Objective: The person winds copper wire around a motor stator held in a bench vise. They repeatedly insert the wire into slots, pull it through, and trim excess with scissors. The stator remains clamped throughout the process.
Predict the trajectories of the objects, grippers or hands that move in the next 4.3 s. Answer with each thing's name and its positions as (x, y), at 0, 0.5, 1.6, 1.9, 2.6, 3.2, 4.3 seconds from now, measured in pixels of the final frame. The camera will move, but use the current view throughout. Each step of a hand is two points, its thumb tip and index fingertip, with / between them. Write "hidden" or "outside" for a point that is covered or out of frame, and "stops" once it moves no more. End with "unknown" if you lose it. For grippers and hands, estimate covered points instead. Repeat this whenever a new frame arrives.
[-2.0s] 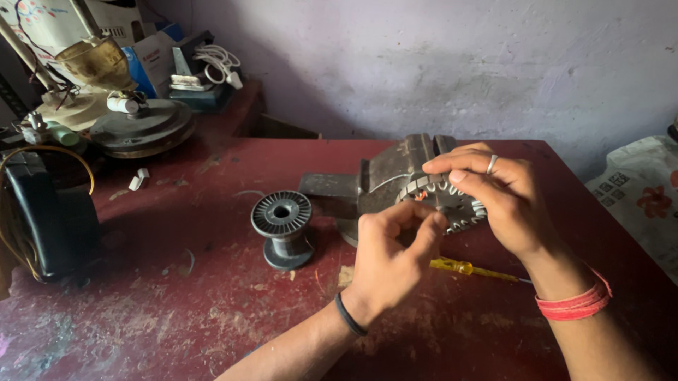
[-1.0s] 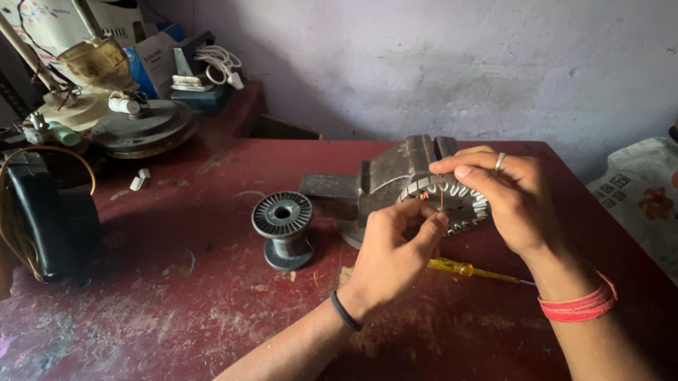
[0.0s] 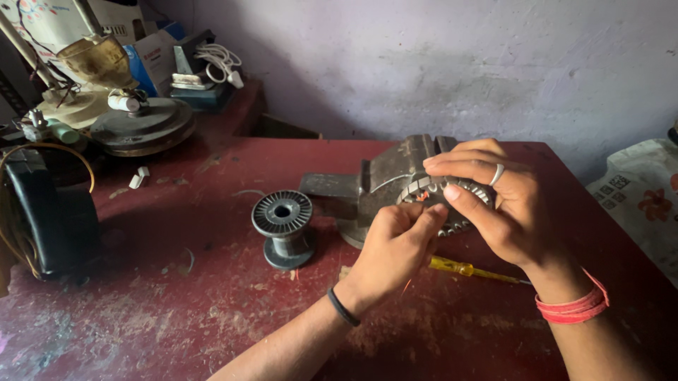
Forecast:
thin copper wire strand: (442, 202) (443, 199) (439, 221) (439, 220) (428, 210) (435, 223) (449, 226)
left hand: (440, 207)/(431, 242) (442, 209)/(430, 244) (440, 240)/(426, 267) (439, 242)/(424, 272) (441, 227)/(425, 233) (456, 244)/(436, 255) (457, 320)/(450, 334)
right hand: (450, 190)/(435, 170) (459, 181)/(442, 168) (439, 201)/(438, 174) (440, 194)/(438, 158) (435, 194)/(440, 154) (435, 196)/(439, 159) (466, 194)/(469, 198)

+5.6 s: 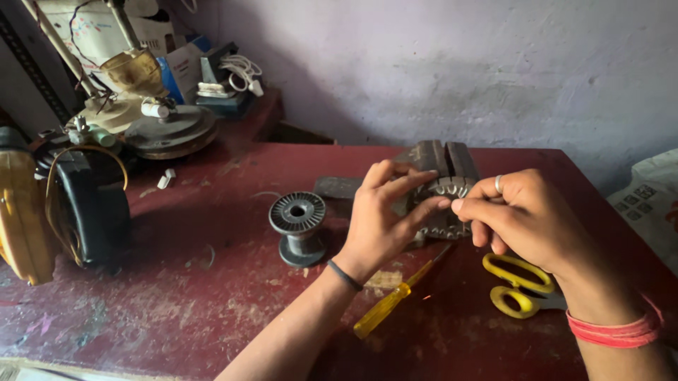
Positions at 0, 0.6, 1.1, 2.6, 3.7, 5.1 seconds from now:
thin copper wire strand: (451, 206) (449, 207) (446, 226) (446, 211) (436, 217) (434, 211)
left hand: (446, 204)/(432, 172) (445, 196)/(444, 171) (447, 196)/(442, 178) (436, 235)/(447, 228) (429, 230)/(438, 230) (428, 208)/(421, 188)
right hand: (456, 202)/(462, 224) (452, 200)/(460, 226) (447, 227)/(459, 249) (458, 199)/(457, 156) (447, 196)/(459, 156) (442, 216)/(445, 209)

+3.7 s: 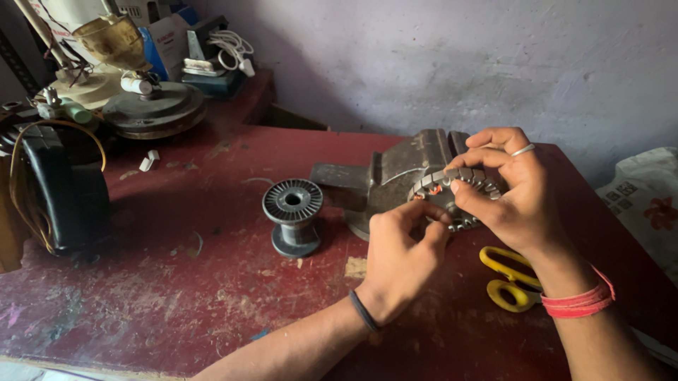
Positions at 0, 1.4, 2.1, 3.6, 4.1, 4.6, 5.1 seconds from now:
thin copper wire strand: (446, 208) (445, 203) (433, 223) (444, 175) (436, 184) (444, 188) (444, 195)
left hand: (439, 222)/(447, 222) (439, 199)/(430, 177) (448, 223)/(444, 174) (452, 203)/(439, 186) (440, 192)/(435, 200) (436, 197)/(441, 184) (449, 203)/(443, 210)
right hand: (457, 187)/(473, 145) (454, 208)/(459, 201) (442, 230)/(440, 217) (463, 168)/(456, 160) (460, 190)/(444, 182) (470, 180)/(445, 165) (486, 164)/(456, 164)

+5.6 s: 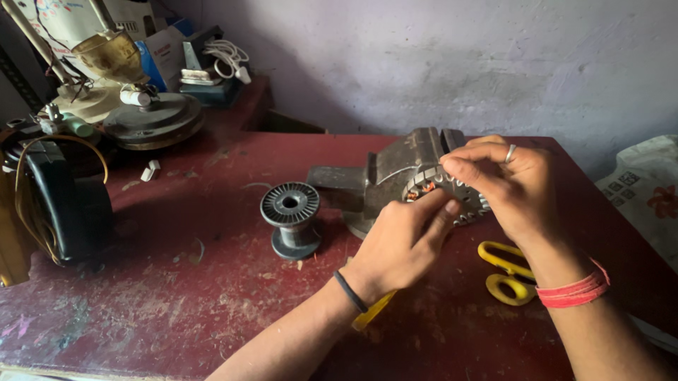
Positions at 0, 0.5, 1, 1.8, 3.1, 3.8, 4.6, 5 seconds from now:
thin copper wire strand: (450, 190) (451, 196) (445, 203) (442, 210) (442, 221) (441, 221) (440, 230) (446, 224)
left hand: (455, 207)/(444, 219) (453, 203)/(458, 219) (449, 210)/(451, 217) (442, 222)/(434, 235) (439, 247)/(422, 261) (436, 269)/(426, 290) (439, 288)/(415, 308) (444, 296)/(416, 320)
right hand: (455, 165)/(452, 162) (460, 177)/(443, 160) (446, 186)/(441, 166) (441, 193)/(441, 166) (447, 189)/(455, 149) (446, 185)/(454, 145) (432, 193)/(437, 141) (459, 189)/(458, 178)

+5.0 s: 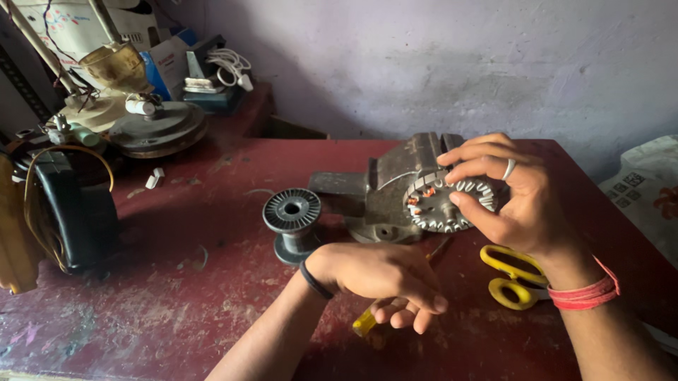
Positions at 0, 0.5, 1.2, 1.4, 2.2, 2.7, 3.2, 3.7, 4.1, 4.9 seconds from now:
thin copper wire strand: (445, 231) (440, 209) (440, 208) (441, 202) (436, 205) (435, 205) (437, 207) (436, 197) (436, 199) (437, 193)
left hand: (443, 305)/(416, 329) (423, 206)/(436, 238) (440, 196)/(439, 179) (439, 193)/(426, 181) (431, 191)/(425, 180) (428, 193)/(428, 183) (428, 192)/(426, 180) (425, 199)/(431, 186) (425, 204)/(433, 172) (413, 224)/(441, 164)
right hand: (458, 196)/(456, 185) (452, 207)/(448, 200) (451, 192)/(460, 188) (453, 176)/(458, 171) (454, 194)/(450, 178) (445, 182)/(450, 177) (450, 173)/(448, 163) (446, 172)/(445, 160) (460, 174)/(462, 167) (444, 190)/(451, 191)

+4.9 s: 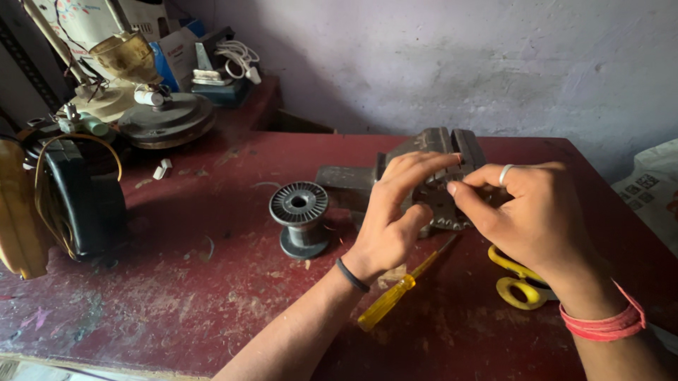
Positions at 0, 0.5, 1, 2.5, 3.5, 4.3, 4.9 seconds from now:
thin copper wire strand: (448, 188) (456, 191) (448, 184) (447, 186) (465, 190) (459, 198) (460, 217)
left hand: (423, 220)/(454, 159) (435, 211)/(451, 162) (433, 220)/(453, 168) (436, 218)/(449, 163) (447, 216)/(450, 167) (448, 198)/(449, 170) (455, 191)/(450, 168)
right hand: (456, 186)/(463, 187) (463, 186)/(470, 192) (456, 187)/(461, 173) (457, 187)/(460, 180) (472, 182)/(478, 187) (468, 194)/(471, 194) (467, 215)/(483, 226)

